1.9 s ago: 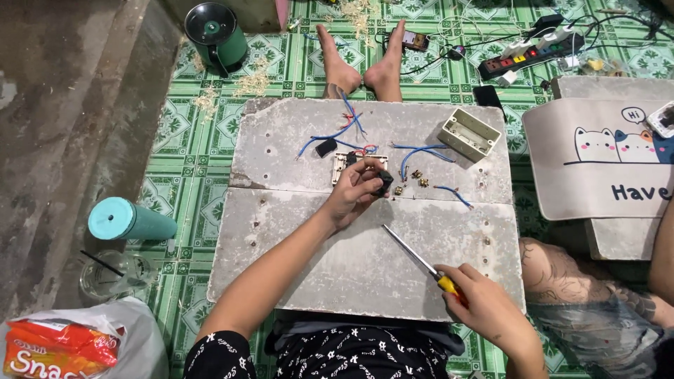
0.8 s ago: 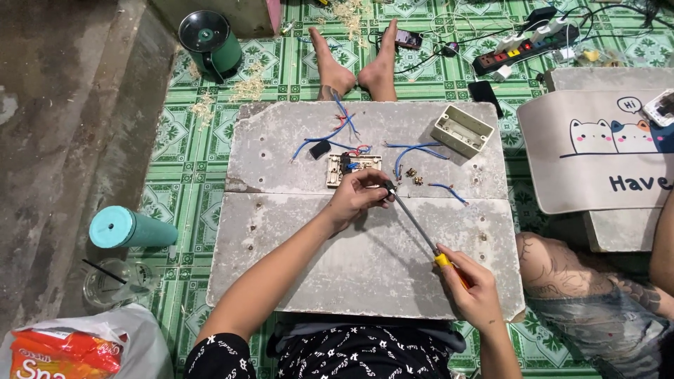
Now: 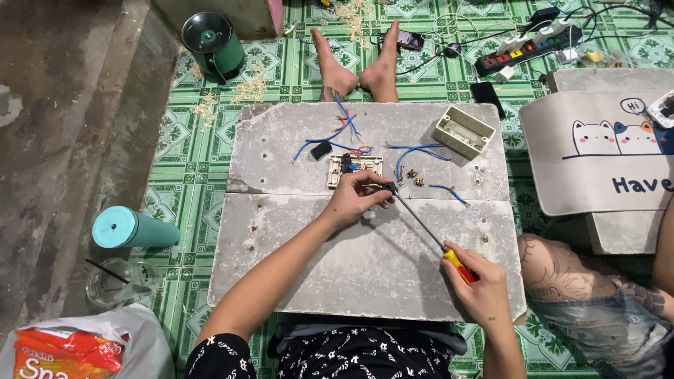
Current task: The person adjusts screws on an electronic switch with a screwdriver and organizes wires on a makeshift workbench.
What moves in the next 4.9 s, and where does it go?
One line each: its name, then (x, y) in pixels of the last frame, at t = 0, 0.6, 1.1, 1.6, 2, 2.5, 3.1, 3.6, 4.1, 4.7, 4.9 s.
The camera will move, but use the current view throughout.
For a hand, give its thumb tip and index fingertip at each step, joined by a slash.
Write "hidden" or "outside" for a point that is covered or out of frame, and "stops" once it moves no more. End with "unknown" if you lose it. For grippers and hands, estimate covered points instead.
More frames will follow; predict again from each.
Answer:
right hand: (442, 264)/(445, 245) (447, 266)/(449, 247) (454, 262)/(445, 250) (448, 267)/(449, 241) (452, 273)/(448, 249) (458, 267)/(454, 246) (456, 265)/(456, 247) (453, 266)/(458, 243) (454, 264)/(458, 242) stops

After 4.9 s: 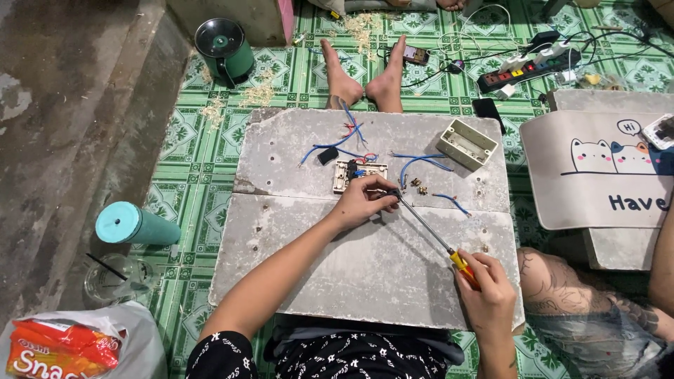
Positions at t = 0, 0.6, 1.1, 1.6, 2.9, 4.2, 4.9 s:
yellow and red handled screwdriver: (442, 243) (445, 244) (458, 243) (464, 246) (453, 251) (436, 259) (436, 259)
small black switch module: (392, 193) (392, 194) (393, 198) (394, 217) (394, 197) (394, 201) (401, 207)
left hand: (396, 198)/(395, 191) (396, 200)/(396, 192) (398, 204)/(400, 194) (402, 225)/(404, 216) (395, 203)/(385, 201) (397, 210)/(386, 201) (404, 215)/(391, 207)
right hand: (460, 268)/(463, 252) (452, 269)/(462, 249) (472, 266)/(475, 253) (475, 267)/(482, 256) (464, 273)/(470, 261) (425, 237)/(426, 227) (398, 243)/(409, 207)

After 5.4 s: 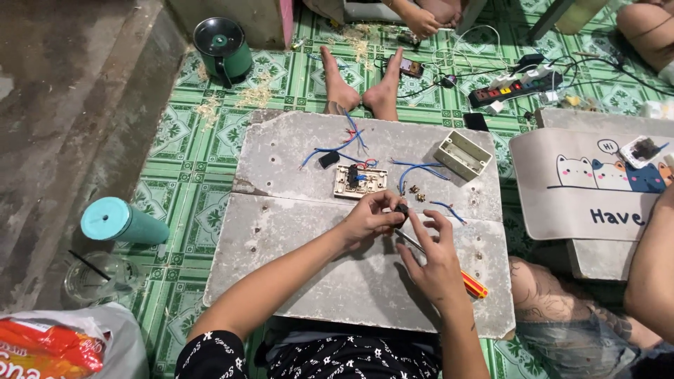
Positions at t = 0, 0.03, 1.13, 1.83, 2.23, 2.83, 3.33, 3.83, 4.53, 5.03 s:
small black switch module: (401, 211) (402, 210) (404, 211) (405, 212) (404, 211) (404, 212) (404, 212) (403, 211) (405, 215) (413, 227)
left hand: (406, 215)/(393, 209) (406, 216)/(393, 209) (403, 218)/(390, 215) (407, 223)/(394, 220) (407, 221)/(392, 216) (406, 222)/(391, 217) (405, 220)/(391, 216) (404, 218)/(390, 215) (407, 222)/(393, 217) (415, 237)/(404, 230)
right hand: (398, 246)/(410, 210) (399, 245)/(412, 210) (403, 254)/(406, 222) (405, 255)/(408, 220) (412, 245)/(414, 218) (406, 245)/(407, 217) (407, 245)/(407, 218) (407, 244)/(405, 218) (415, 238)/(416, 218) (419, 232)/(421, 230)

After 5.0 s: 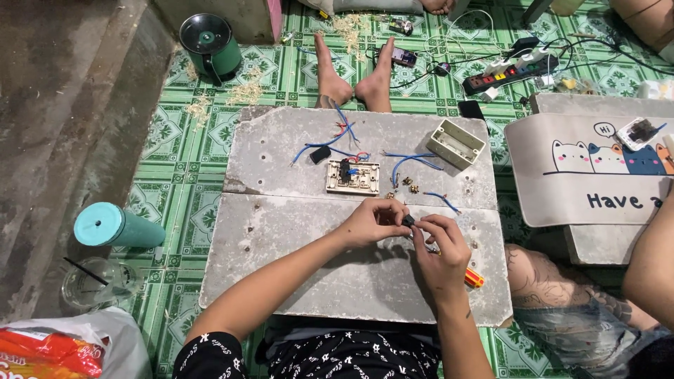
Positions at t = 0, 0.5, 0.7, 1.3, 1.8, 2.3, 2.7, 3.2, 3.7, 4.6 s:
small black switch module: (408, 220) (408, 221) (406, 219) (408, 221) (408, 221) (408, 220) (408, 220) (408, 220) (408, 221) (397, 204)
left hand: (410, 230)/(399, 224) (410, 232)/(399, 225) (408, 227)/(396, 220) (410, 232)/(399, 224) (409, 232)/(399, 225) (409, 230)/(399, 223) (410, 232)/(400, 225) (409, 230)/(399, 223) (409, 231)/(399, 224) (401, 214)/(389, 211)
right hand: (414, 225)/(415, 223) (415, 227)/(414, 227) (417, 227)/(418, 224) (414, 226)/(415, 226) (415, 227)/(415, 226) (415, 226)/(418, 223) (416, 226)/(417, 224) (415, 225)/(418, 222) (416, 227)/(416, 225) (385, 297)/(381, 277)

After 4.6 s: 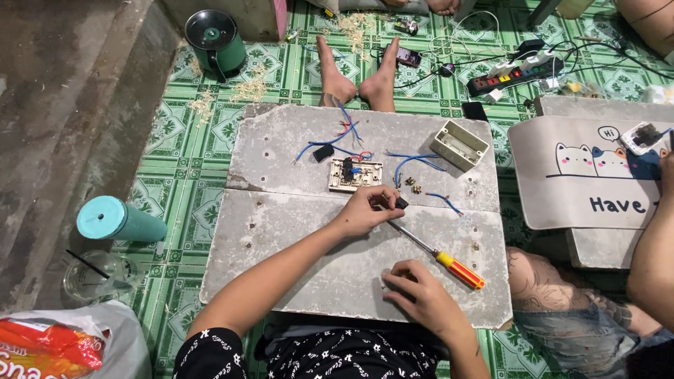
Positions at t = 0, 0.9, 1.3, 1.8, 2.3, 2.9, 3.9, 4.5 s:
small black switch module: (399, 203) (394, 203) (400, 206) (401, 208) (406, 211) (395, 199) (382, 207) (421, 201)
left hand: (402, 213)/(391, 210) (402, 210)/(396, 204) (407, 211)/(409, 198) (398, 215)/(411, 203) (400, 212)/(414, 207) (395, 204)/(406, 192) (374, 211)/(380, 203) (412, 204)/(434, 183)
right hand: (385, 295)/(382, 276) (421, 215)/(425, 211) (423, 206)/(422, 196) (422, 212)/(420, 200) (423, 214)/(418, 202) (423, 215)/(417, 202) (445, 211)/(444, 193) (445, 280)/(445, 264)

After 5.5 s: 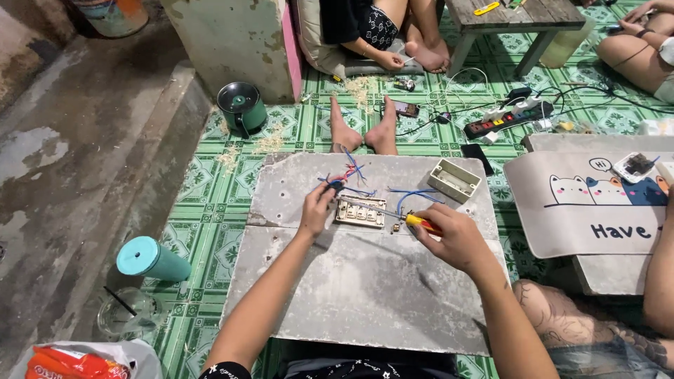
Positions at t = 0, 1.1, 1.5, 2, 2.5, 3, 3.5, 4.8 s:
yellow and red handled screwdriver: (399, 217) (399, 214) (395, 219) (395, 220) (396, 219) (449, 201) (414, 212) (412, 200)
black switch module with red and blue wires: (335, 186) (337, 187) (338, 186) (340, 188) (342, 190) (346, 194) (384, 219) (357, 197)
left hand: (333, 188)/(340, 178) (326, 186)/(339, 178) (329, 184)/(338, 178) (330, 183)/(336, 182) (339, 193)/(337, 187) (346, 196)/(343, 190) (380, 221)/(380, 215) (352, 201)/(354, 194)
right hand: (415, 227)/(414, 219) (413, 226)/(416, 217) (409, 232)/(411, 221) (410, 232)/(410, 221) (411, 231)/(412, 221) (458, 207)/(449, 193) (394, 237)/(403, 225) (425, 217)/(429, 202)

